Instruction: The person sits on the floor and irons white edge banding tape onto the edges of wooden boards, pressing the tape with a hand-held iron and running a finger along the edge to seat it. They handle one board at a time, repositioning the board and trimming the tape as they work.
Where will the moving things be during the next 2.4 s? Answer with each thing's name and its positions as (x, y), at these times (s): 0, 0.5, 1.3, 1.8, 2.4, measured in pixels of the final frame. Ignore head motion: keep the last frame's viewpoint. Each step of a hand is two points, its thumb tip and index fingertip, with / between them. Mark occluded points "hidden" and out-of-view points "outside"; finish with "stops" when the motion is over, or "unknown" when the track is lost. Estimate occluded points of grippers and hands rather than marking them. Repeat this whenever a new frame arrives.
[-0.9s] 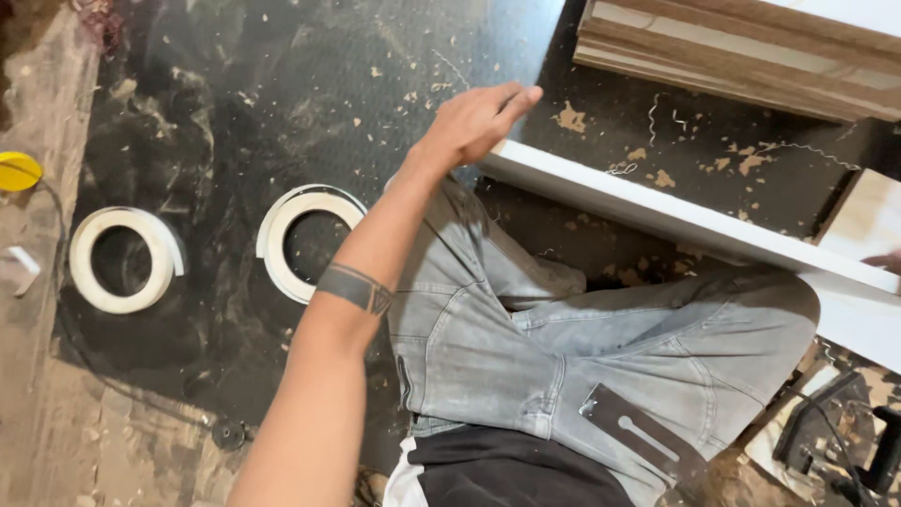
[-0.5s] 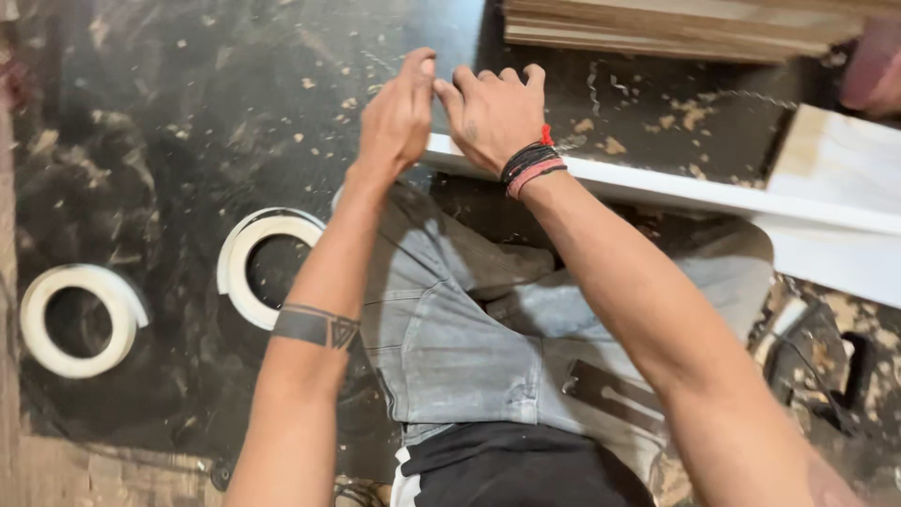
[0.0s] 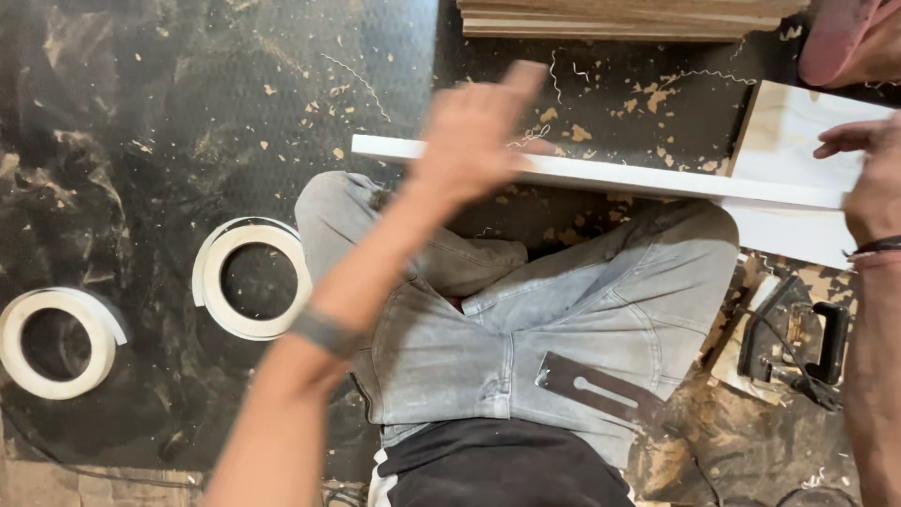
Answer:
white edge-banded wooden board: (612, 175) (575, 174) (576, 180) (575, 180) (569, 176)
left hand: (553, 151)/(532, 63) (499, 190)/(508, 114) (420, 175)/(403, 119) (418, 175)/(405, 122) (425, 171)/(404, 117)
right hand: (897, 113)/(830, 143) outside/(806, 141) (864, 212)/(877, 220) (836, 223)/(838, 237) (563, 156)/(600, 97)

